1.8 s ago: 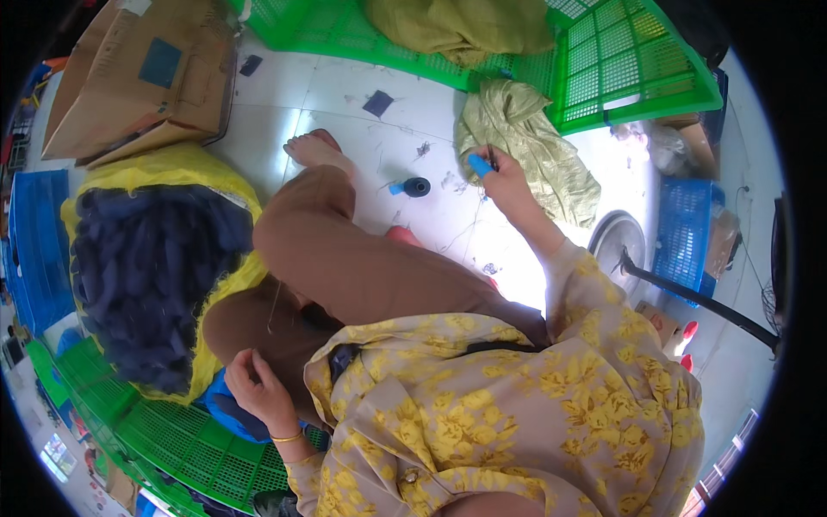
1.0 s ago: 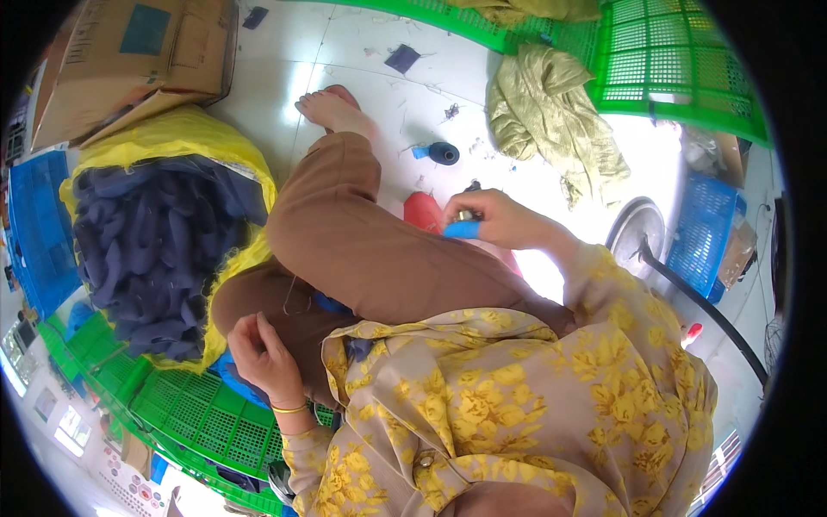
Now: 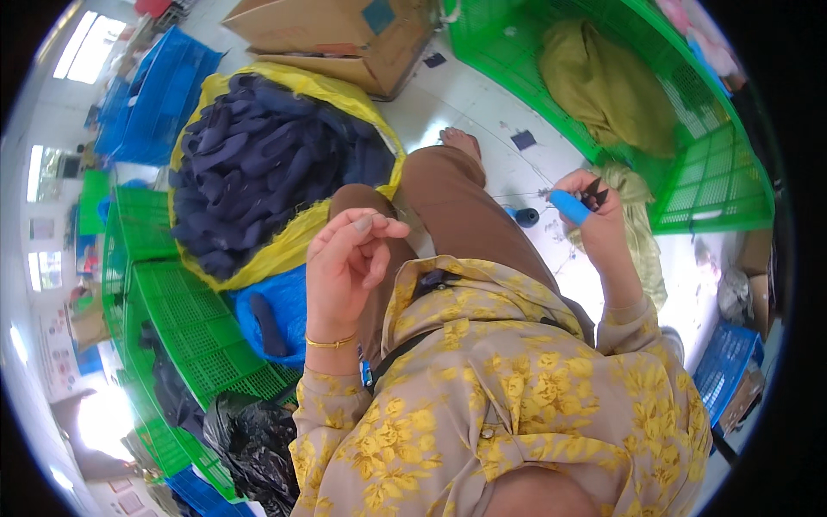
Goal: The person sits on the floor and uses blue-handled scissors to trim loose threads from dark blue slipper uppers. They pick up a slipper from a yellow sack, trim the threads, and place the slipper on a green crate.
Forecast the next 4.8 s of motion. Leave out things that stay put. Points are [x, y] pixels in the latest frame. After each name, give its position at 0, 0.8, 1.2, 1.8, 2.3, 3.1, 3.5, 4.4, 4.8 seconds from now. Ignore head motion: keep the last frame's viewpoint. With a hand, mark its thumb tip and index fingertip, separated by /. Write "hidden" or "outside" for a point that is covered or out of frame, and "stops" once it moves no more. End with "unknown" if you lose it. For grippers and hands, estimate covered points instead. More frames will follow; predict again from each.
black thread snips: [592, 196] [580, 189] [499, 191] [463, 259] [456, 271] [468, 264] [462, 275] stops
needle with dark thread: [545, 211] hidden hidden [421, 269] [434, 272] [424, 286] stops
left hand: [359, 219]/[378, 222] [320, 245]/[337, 243] [340, 222]/[358, 221] [410, 257]/[413, 254] [422, 281]/[423, 276] [402, 324]/[405, 316] [419, 291]/[422, 278] [419, 288]/[422, 281] [414, 304]/[415, 300]
right hand: [554, 199]/[556, 196] [549, 193]/[552, 192] [462, 212]/[460, 207] [439, 271]/[435, 259] [436, 286]/[433, 289] [437, 283]/[434, 284] [437, 291]/[435, 293] [438, 292]/[437, 290] [441, 289]/[436, 287]

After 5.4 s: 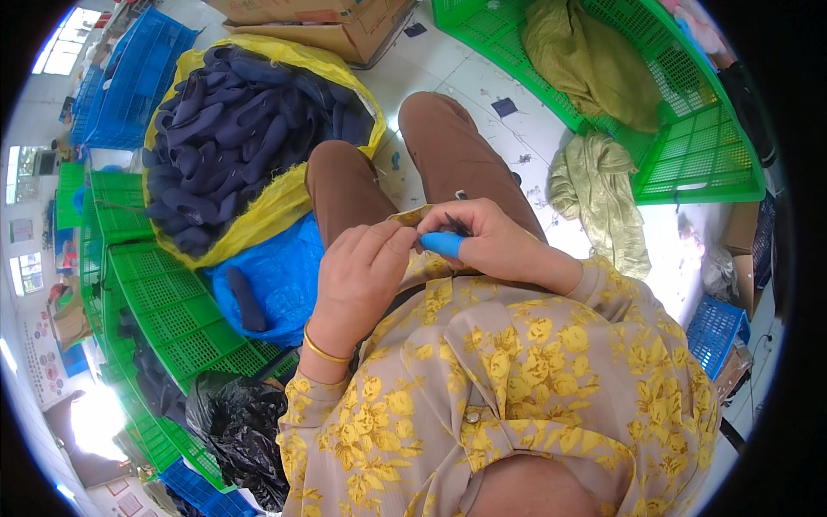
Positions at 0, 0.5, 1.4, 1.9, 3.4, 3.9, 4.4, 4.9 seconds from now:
black thread snips: [456, 226] [457, 223] [450, 224] [444, 224] [463, 179] [456, 192] [448, 203] [451, 202]
needle with dark thread: [417, 239] [413, 236] hidden hidden [421, 197] [409, 203] stops
left hand: [400, 248]/[409, 231] [398, 251]/[401, 243] [406, 247]/[409, 229] [410, 247]/[412, 242] [411, 203]/[412, 193] [389, 189]/[411, 185] [405, 193]/[405, 198] [403, 194]/[402, 196]
right hand: [427, 242]/[422, 242] [428, 240]/[423, 240] [426, 235]/[425, 233] [425, 230]/[423, 224] [428, 189]/[417, 189] [421, 204]/[411, 204] [417, 216]/[414, 216] [423, 214]/[420, 211]

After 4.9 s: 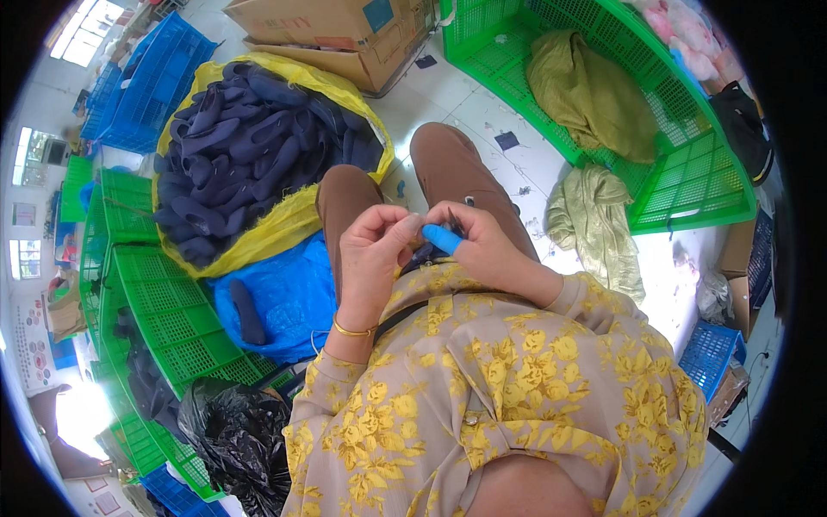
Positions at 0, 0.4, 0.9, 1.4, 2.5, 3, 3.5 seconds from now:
black thread snips: [454, 226] [459, 227] [463, 214] [462, 217] [485, 215] hidden hidden
left hand: [411, 217]/[410, 219] [398, 218]/[392, 213] [414, 232]/[417, 223] [415, 228]/[419, 224] [425, 204]/[426, 210] [448, 171]/[447, 175] [455, 157]/[455, 154]
right hand: [428, 236]/[425, 234] [427, 237]/[429, 239] [435, 223]/[431, 234] [431, 230]/[433, 239] [457, 226]/[450, 214] unknown

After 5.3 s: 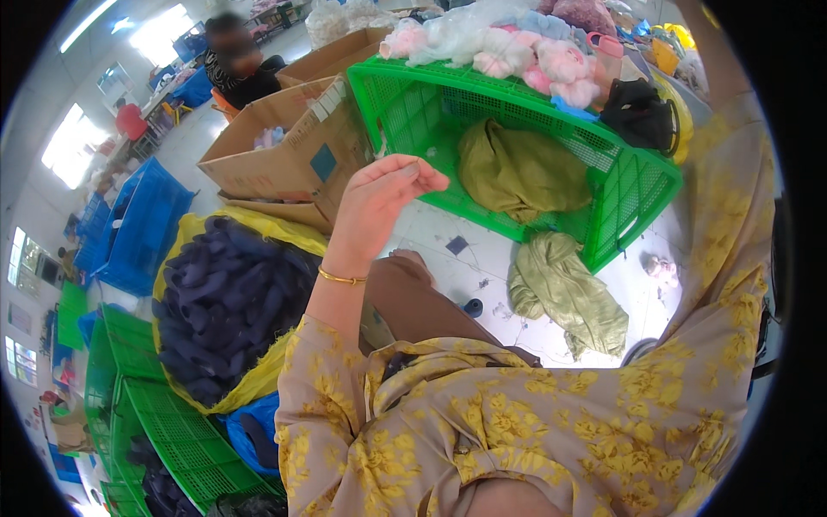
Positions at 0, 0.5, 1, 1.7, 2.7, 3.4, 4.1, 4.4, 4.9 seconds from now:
black thread snips: hidden hidden hidden hidden [458, 235] [410, 260] [406, 285] [403, 290] [396, 333]
needle with dark thread: hidden hidden hidden hidden [437, 238] [380, 299] [375, 323] [377, 326] [367, 349]
left hand: [408, 165]/[428, 169] [416, 188]/[429, 192] [417, 205]/[428, 210] [434, 208]/[446, 212] [428, 242]/[437, 245] [356, 322]/[363, 320] [344, 371]/[334, 360] [374, 345]/[367, 331] [358, 337]/[361, 326]

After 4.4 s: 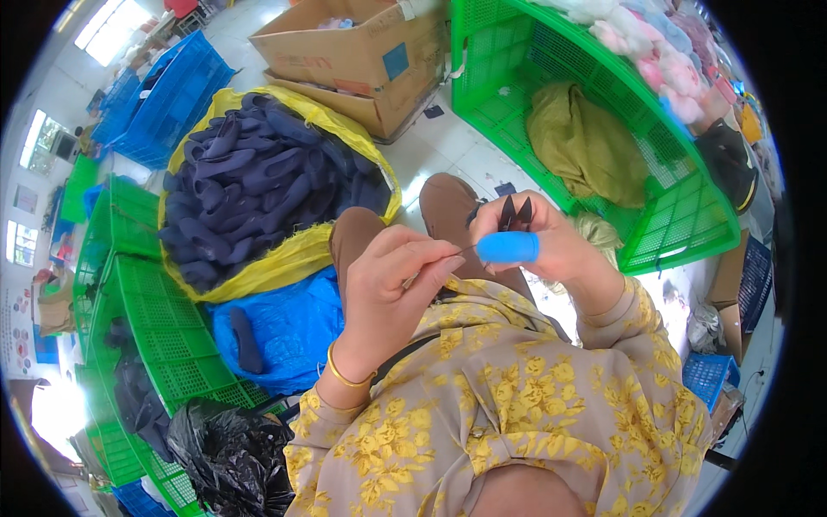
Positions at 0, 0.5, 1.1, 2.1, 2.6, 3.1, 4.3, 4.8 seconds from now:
black thread snips: [516, 217] [472, 263] [465, 257] [462, 241] [700, 101] [717, 134] [497, 209] [492, 208]
needle with dark thread: [465, 249] [431, 272] [429, 276] hidden hidden hidden hidden hidden
single navy slipper upper: [246, 340] [246, 340] [246, 340] [246, 340] [246, 340] [246, 340] [241, 336] [308, 318]
left hand: [449, 270]/[448, 251] [424, 254]/[431, 242] [424, 281]/[417, 285] [379, 278]/[378, 269] [189, 308]/[188, 304] [210, 304]/[208, 301] [253, 358]/[247, 355] [330, 336]/[327, 336]
right hand: [481, 248]/[480, 250] [443, 276]/[446, 280] [437, 279]/[440, 282] [451, 258]/[446, 251] [690, 83]/[688, 85] [706, 120]/[705, 119] [490, 218]/[485, 208] [482, 217]/[479, 211]

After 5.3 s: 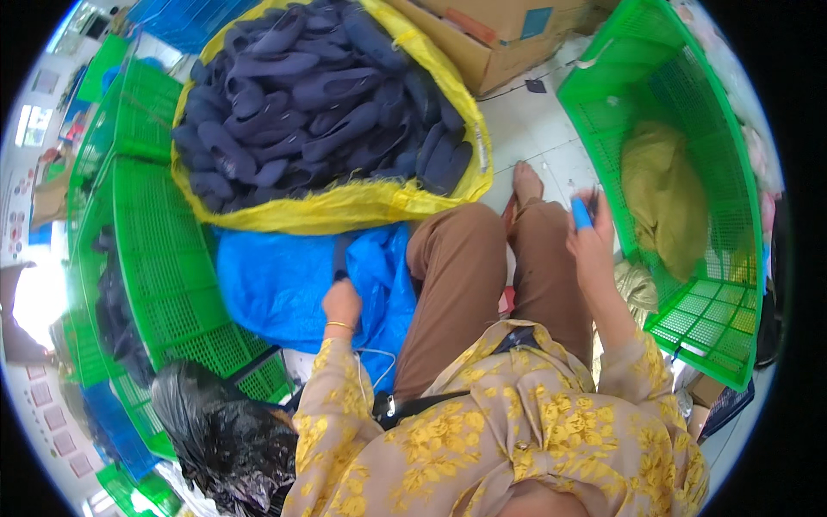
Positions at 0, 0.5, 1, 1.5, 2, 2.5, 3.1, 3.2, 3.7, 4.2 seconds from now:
black thread snips: [592, 206] [495, 186] [515, 186] [496, 168] [478, 167] [442, 145] [429, 151] [432, 148] [441, 135] [441, 143]
single navy slipper upper: [344, 258] [358, 244] [379, 225] [409, 197] [409, 197] hidden hidden hidden hidden hidden
bunch of navy slipper uppers: [437, 162] [441, 161] [439, 152] [330, 148] [352, 262] [356, 247] stops
bunch of navy slipper uppers: hidden [366, 172] [366, 172] [366, 172] [366, 172] [366, 172] [358, 195] [362, 194] [271, 178] [294, 292]
left hand: [350, 287]/[351, 280] [435, 170]/[414, 159] [436, 177]/[414, 159] [311, 208]/[277, 189] [351, 301]/[325, 291] [353, 170]/[340, 148] [333, 217]/[317, 206] [331, 220]/[321, 211] [254, 229]/[237, 230] [294, 343]/[269, 323]
right hand: [575, 203]/[576, 198] [481, 177]/[480, 177] [494, 184]/[493, 180] [478, 166]/[477, 167] [460, 169]/[459, 167] [422, 146]/[420, 145] [411, 154]/[410, 158] [413, 150]/[413, 154] [422, 140]/[419, 136] [423, 146]/[421, 146]

